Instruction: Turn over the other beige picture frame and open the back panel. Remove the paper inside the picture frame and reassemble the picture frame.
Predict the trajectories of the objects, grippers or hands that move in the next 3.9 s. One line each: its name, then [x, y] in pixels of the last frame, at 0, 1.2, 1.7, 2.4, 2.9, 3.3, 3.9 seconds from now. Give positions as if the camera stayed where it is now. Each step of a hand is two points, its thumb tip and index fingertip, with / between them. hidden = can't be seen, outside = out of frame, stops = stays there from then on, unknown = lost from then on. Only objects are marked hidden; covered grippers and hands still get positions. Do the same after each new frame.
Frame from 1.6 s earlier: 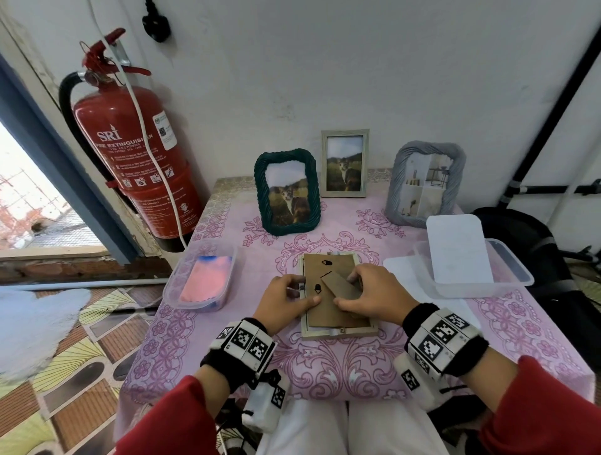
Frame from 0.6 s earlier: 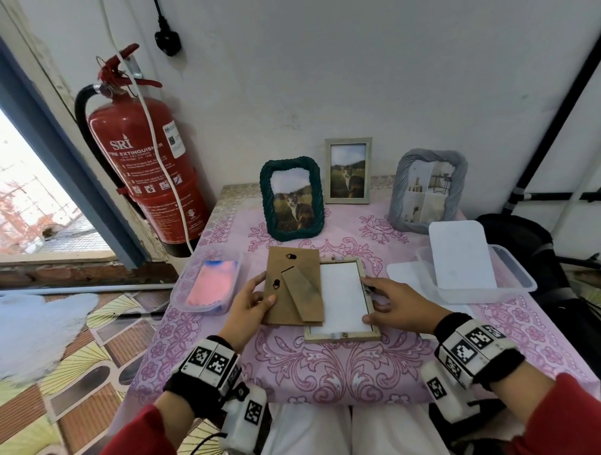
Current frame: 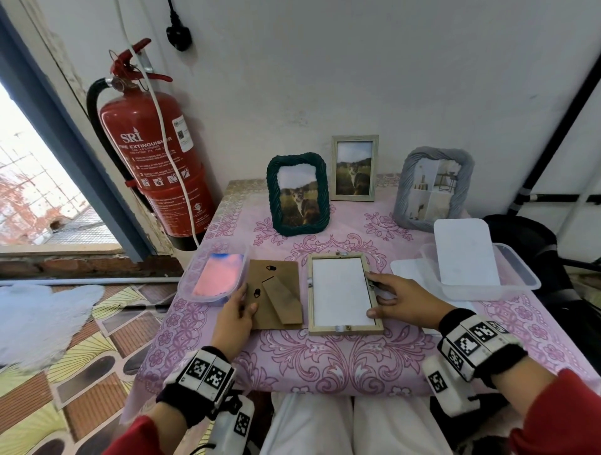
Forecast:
white rectangular paper sheet: [342, 293] [342, 293] [342, 293] [343, 289] [339, 279] [333, 262] [392, 278]
photo print with rounded corners and white back: [466, 253] [466, 253] [466, 253] [466, 253] [466, 253] [466, 253] [500, 276]
left hand: [254, 304]/[245, 283] [332, 308]/[325, 260] [331, 322]/[327, 263] [335, 316]/[331, 260] [329, 275]/[300, 249] [314, 255]/[309, 249] [360, 274]/[362, 271]
right hand: [369, 315]/[363, 276] [367, 315]/[363, 274] [367, 313]/[365, 272] [368, 314]/[368, 274] [368, 314]/[367, 274] [381, 281]/[377, 262] [447, 284]/[443, 280]

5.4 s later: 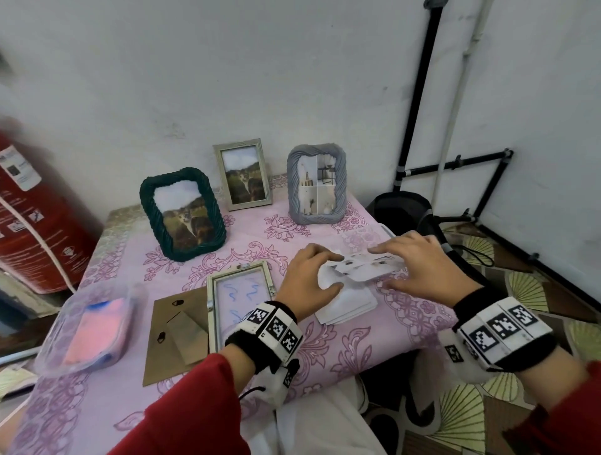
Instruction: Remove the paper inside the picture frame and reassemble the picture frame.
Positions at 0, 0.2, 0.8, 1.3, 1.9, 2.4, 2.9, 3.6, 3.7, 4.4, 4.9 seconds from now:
brown back panel with stand: [178, 335] [178, 335] [178, 335] [178, 335] [178, 335] [178, 335] [178, 335] [178, 335] [178, 335] [179, 321] [173, 307]
photo print with rounded corners and white back: [366, 267] [378, 267] [365, 224] [271, 215] [220, 287] [215, 305] [224, 306] [228, 310] [227, 311] [235, 311] [235, 311]
left hand: [340, 281]/[339, 258] [356, 279]/[358, 267] [333, 226]/[335, 223] [256, 232]/[251, 214] [222, 295]/[209, 262] [226, 314]/[208, 275] [231, 325]/[210, 289] [230, 326]/[213, 290] [216, 313]/[198, 289] [167, 312]/[152, 290] [154, 295]/[149, 278]
right hand: [378, 285]/[366, 251] [404, 270]/[391, 256] [382, 225]/[386, 214] [311, 219]/[316, 207] [265, 292]/[264, 248] [258, 315]/[257, 257] [260, 316]/[255, 262] [259, 320]/[260, 282] [258, 318]/[260, 282] [267, 313]/[269, 287] [268, 313]/[272, 289]

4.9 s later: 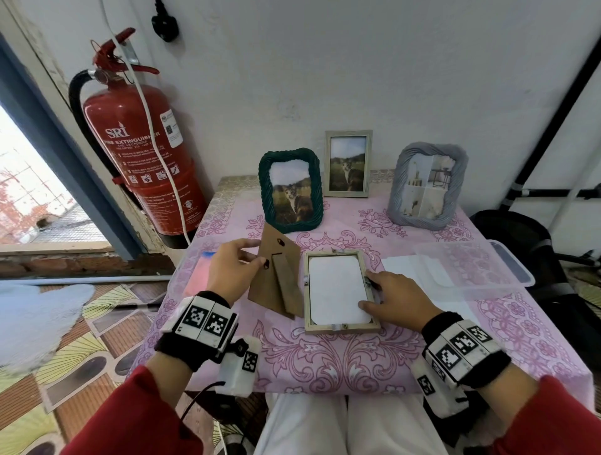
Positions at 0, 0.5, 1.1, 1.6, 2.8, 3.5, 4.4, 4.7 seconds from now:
brown back panel with stand: [277, 272] [313, 272] [338, 287] [341, 290] [333, 293] stops
left hand: [263, 257]/[261, 241] [292, 264]/[286, 246] [317, 283]/[305, 269] [321, 288]/[309, 272] [299, 275]/[298, 271] [301, 277]/[297, 273] stops
right hand: [357, 302]/[362, 280] [363, 297]/[363, 279] [369, 292]/[362, 284] [363, 290]/[363, 278] [362, 280]/[365, 271] [359, 281]/[361, 267] stops

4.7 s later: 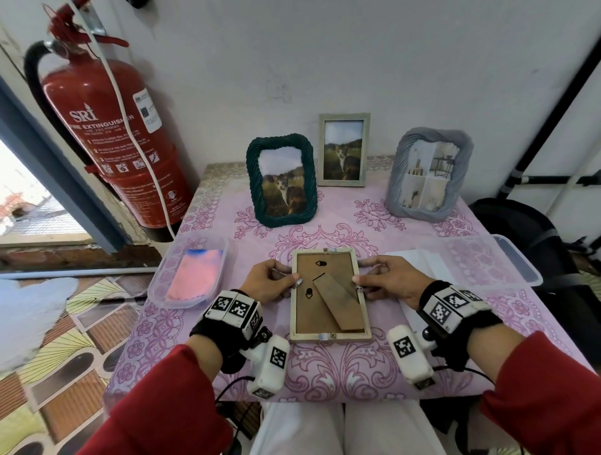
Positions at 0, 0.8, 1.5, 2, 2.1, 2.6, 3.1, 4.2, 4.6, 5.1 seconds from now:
left hand: [298, 273]/[289, 272] [303, 280]/[289, 273] [313, 313]/[286, 268] [324, 334]/[283, 265] [323, 335]/[284, 266] [324, 334]/[288, 265] [324, 333]/[291, 265] [329, 330]/[285, 265] [324, 314]/[297, 284] [329, 328]/[299, 278]
right hand: [353, 280]/[355, 265] [348, 285]/[355, 266] [352, 273]/[358, 262] [346, 259]/[336, 248] [349, 260]/[338, 254] [345, 261]/[337, 259] [351, 268]/[335, 253] stops

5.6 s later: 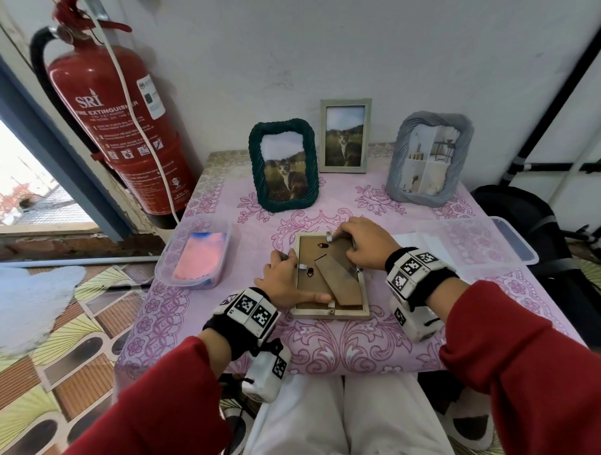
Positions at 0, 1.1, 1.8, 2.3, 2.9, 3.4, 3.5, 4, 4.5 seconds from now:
beige picture frame: [330, 274] [330, 275] [346, 220] [362, 200] [348, 219] [327, 244] [326, 250] [325, 264] [325, 269]
brown back panel with stand: [330, 273] [330, 274] [357, 225] hidden hidden hidden hidden hidden hidden
photo print with rounded corners and white back: hidden hidden hidden [361, 197] [348, 217] [327, 244] [326, 250] [325, 263] [324, 268]
left hand: [330, 300]/[299, 260] [302, 283]/[290, 272] [347, 246]/[330, 221] [364, 243]/[366, 223] [309, 221]/[303, 191] [301, 245]/[289, 218] [309, 260]/[290, 223] [311, 285]/[288, 236] [305, 277]/[286, 244]
right hand: [352, 250]/[334, 240] [354, 255]/[336, 252] [350, 189]/[348, 181] [376, 165]/[392, 155] [387, 178]/[383, 171] [351, 251]/[363, 209] [350, 260]/[360, 216] [348, 272]/[352, 233] [348, 273]/[352, 236]

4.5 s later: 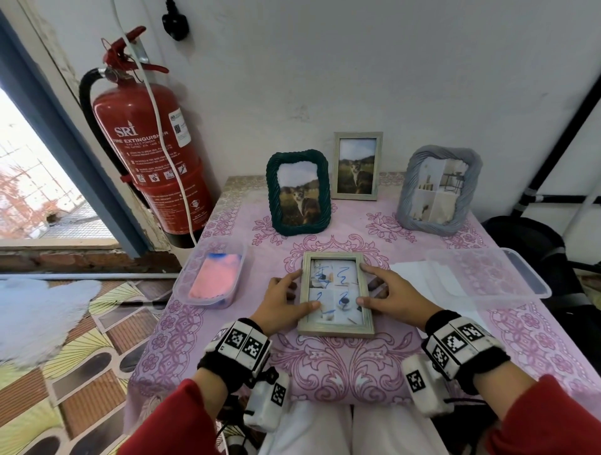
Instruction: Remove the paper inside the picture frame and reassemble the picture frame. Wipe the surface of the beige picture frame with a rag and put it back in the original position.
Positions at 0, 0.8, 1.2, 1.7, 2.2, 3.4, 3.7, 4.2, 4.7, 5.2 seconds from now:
pink and blue rag: [214, 277] [223, 274] [224, 272] [251, 235] [341, 286] [317, 288] [333, 311] [321, 276] [338, 307] [335, 269]
left hand: [315, 301]/[298, 267] [229, 285]/[229, 257] [221, 275]/[226, 261] [252, 232]/[250, 212] [342, 277]/[341, 264] [313, 329]/[312, 264] stops
right hand: [358, 298]/[362, 262] [358, 299]/[361, 264] [358, 298]/[360, 263] [357, 298]/[361, 263] [358, 299]/[360, 264] [326, 297]/[321, 299] [342, 314]/[336, 321] [336, 280]/[330, 286] [347, 308]/[342, 316] [350, 268]/[348, 274]

